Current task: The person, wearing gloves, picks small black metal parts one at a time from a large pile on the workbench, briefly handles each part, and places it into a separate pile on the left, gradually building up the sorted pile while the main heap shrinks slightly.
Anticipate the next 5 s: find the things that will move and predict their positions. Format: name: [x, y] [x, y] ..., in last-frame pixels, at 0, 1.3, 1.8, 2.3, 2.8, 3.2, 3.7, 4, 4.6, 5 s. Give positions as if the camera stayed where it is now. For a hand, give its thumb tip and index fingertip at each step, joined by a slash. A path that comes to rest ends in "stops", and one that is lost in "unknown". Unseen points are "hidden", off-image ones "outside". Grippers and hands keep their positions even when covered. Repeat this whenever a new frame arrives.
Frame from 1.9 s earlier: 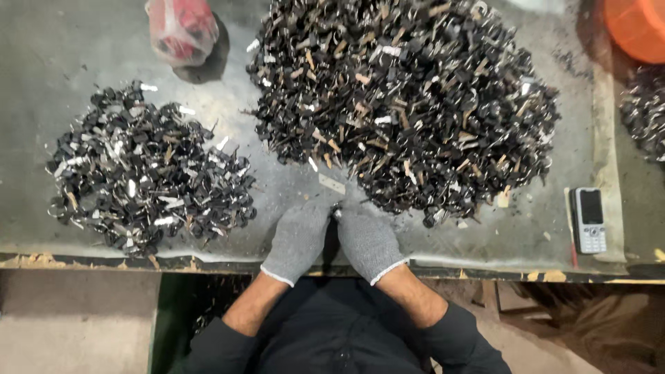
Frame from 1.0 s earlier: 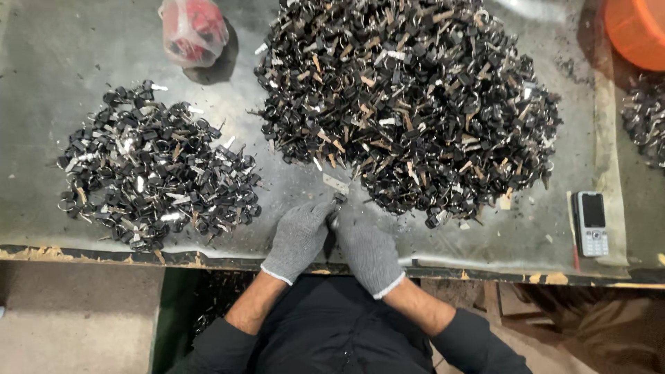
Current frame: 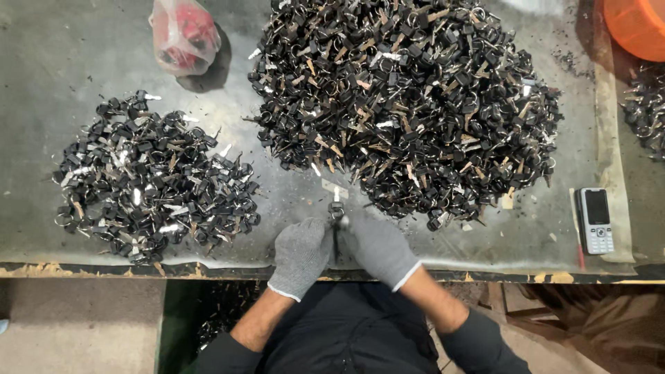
small metal blade tool: [344, 221] [342, 223] [352, 218] [361, 219] [359, 221] [366, 211] [341, 215] [349, 214] [349, 220] [348, 223]
left hand: [329, 231]/[326, 229] [327, 233]/[326, 226] [312, 222]/[304, 222] [242, 170]/[222, 145] [271, 147]/[261, 140] [331, 219]/[337, 203] [327, 222]/[327, 216] [326, 223]/[325, 216] [322, 230]/[334, 208] [327, 227]/[326, 217]
right hand: [338, 233]/[344, 201] [345, 235]/[355, 216] [345, 231]/[354, 220] [348, 227]/[356, 221] [346, 231]/[355, 212] [363, 228]/[372, 223] [341, 231]/[350, 207] [345, 229]/[349, 203] [341, 228]/[349, 210] [350, 234]/[358, 197]

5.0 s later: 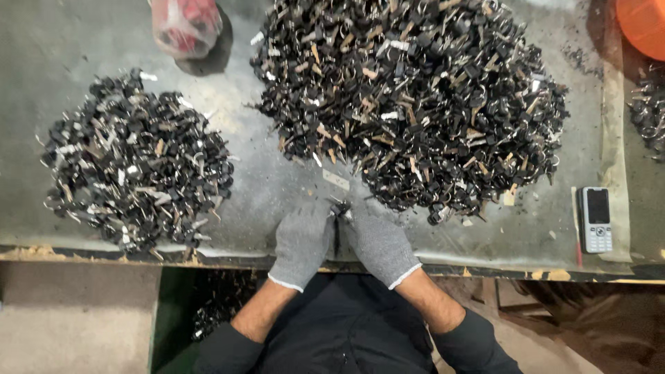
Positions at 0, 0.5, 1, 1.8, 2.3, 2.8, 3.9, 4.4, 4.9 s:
black-headed keys on a ring: [339, 208] [340, 209] [329, 204] [333, 198] [335, 200] [335, 197] [334, 201] [339, 210] [311, 202]
left hand: [327, 219]/[326, 209] [329, 225]/[328, 217] [327, 236]/[320, 231] [326, 215]/[323, 196] [329, 220]/[329, 211] [325, 218]/[325, 191] [323, 216]/[323, 192] [328, 227]/[326, 220] [306, 203]/[298, 204]
right hand: [349, 227]/[359, 189] [338, 231]/[346, 210] [349, 234]/[358, 197] [344, 226]/[356, 191] [343, 228]/[354, 187] [347, 224]/[353, 200] [337, 219]/[343, 199] [348, 229]/[353, 221] [349, 223]/[352, 202]

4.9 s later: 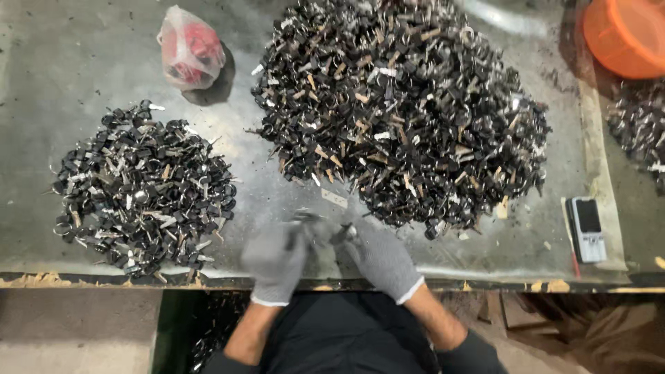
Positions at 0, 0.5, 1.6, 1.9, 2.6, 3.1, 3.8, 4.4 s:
black-headed keys on a ring: hidden [304, 194] [352, 233] [337, 234] [329, 225] [332, 220] [336, 226] [338, 227]
small metal blade tool: [348, 232] [341, 262] [348, 245] [349, 242] [343, 234] [344, 235] [345, 235] [353, 233]
left hand: [305, 222]/[298, 223] [310, 205]/[299, 193] [347, 240]/[356, 226] [331, 239]/[325, 222] [330, 239]/[328, 226] [331, 234]/[329, 227] [335, 243]/[332, 233] [332, 234]/[331, 220]
right hand: [348, 241]/[350, 220] [330, 289]/[328, 269] [360, 254]/[364, 243] [347, 254]/[355, 235] [338, 244]/[342, 221] [356, 237]/[354, 209] [361, 246]/[359, 233] [352, 243]/[355, 215]

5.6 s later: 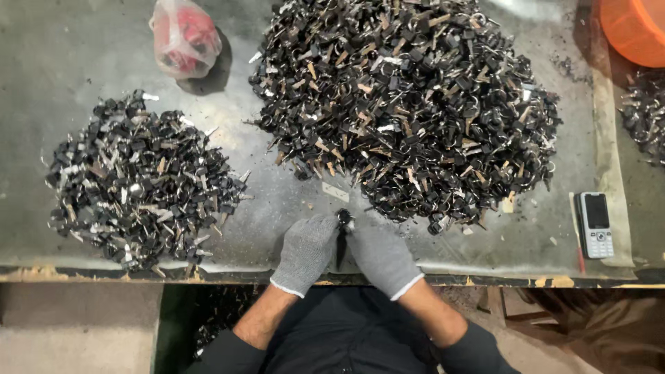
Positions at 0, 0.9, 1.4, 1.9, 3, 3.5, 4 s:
small metal blade tool: [350, 225] [346, 231] [346, 228] [349, 227] [349, 230] [342, 234] [348, 259]
left hand: [331, 234]/[334, 220] [328, 234]/[327, 223] [330, 239]/[324, 235] [330, 238]/[328, 234] [331, 239]/[324, 240] [324, 241]/[326, 233] [329, 229]/[347, 216]
right hand: [350, 236]/[357, 216] [351, 245]/[355, 223] [344, 242]/[352, 216] [346, 243]/[355, 207] [346, 244]/[355, 243] [348, 242]/[354, 237] [352, 276]/[356, 245]

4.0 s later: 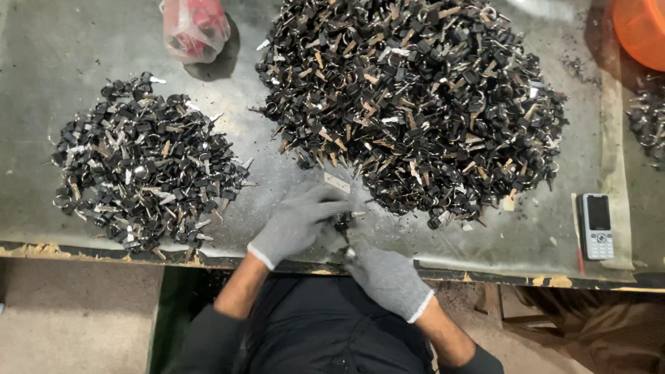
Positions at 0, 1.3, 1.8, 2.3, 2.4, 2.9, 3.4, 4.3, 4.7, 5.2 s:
black-headed keys on a ring: [344, 219] [342, 214] [334, 210] [347, 208] [347, 210] [343, 208] [342, 209] [342, 216] [313, 206] hidden
small metal blade tool: [348, 251] [345, 229] [351, 230] [348, 221] [346, 222] [347, 224] [347, 226] [345, 227] [343, 228] [343, 236]
left hand: [330, 220]/[349, 207] [333, 232]/[335, 223] [336, 227]/[324, 196] [330, 228]/[335, 214] [331, 227]/[337, 200] [327, 231]/[336, 217] [326, 232]/[328, 223] [331, 234]/[336, 221] [306, 212]/[302, 203] [324, 199]/[324, 191]
right hand: [351, 268]/[356, 238] [355, 244]/[359, 206] [353, 240]/[358, 199] [349, 234]/[360, 210] [352, 232]/[358, 218] [346, 237]/[353, 217] [351, 243]/[356, 215] [353, 237]/[359, 220] [345, 242]/[360, 199] [344, 250]/[352, 229]

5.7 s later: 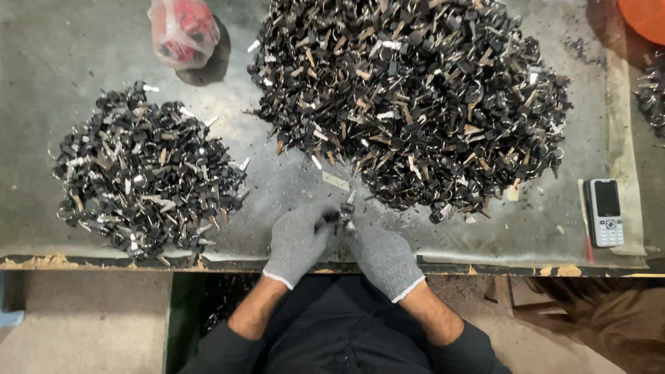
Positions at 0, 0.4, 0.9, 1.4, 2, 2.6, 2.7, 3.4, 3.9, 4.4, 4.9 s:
black-headed keys on a ring: [346, 209] [345, 207] [341, 200] [338, 202] [333, 201] [342, 202] [340, 202] [336, 196] [342, 210] [344, 213] [350, 214]
small metal blade tool: [349, 225] [343, 222] hidden hidden [353, 210] [343, 215] [345, 215] [340, 218] [349, 224] [348, 221] [351, 228]
left hand: [327, 228]/[333, 213] [329, 224]/[330, 215] [327, 220]/[334, 200] [327, 220]/[329, 206] [327, 218]/[324, 199] [327, 222]/[332, 206] [327, 220]/[333, 204] [327, 223]/[333, 203] [329, 227]/[325, 221] [334, 229]/[330, 233] [334, 231]/[330, 226]
right hand: [350, 239]/[357, 219] [346, 233]/[355, 226] [351, 225]/[353, 216] [352, 219]/[353, 206] [347, 221]/[356, 202] [349, 224]/[360, 199] [344, 225]/[353, 203] [340, 228]/[348, 217] [352, 236]/[359, 213] [352, 230]/[364, 187] [361, 238]/[364, 225]

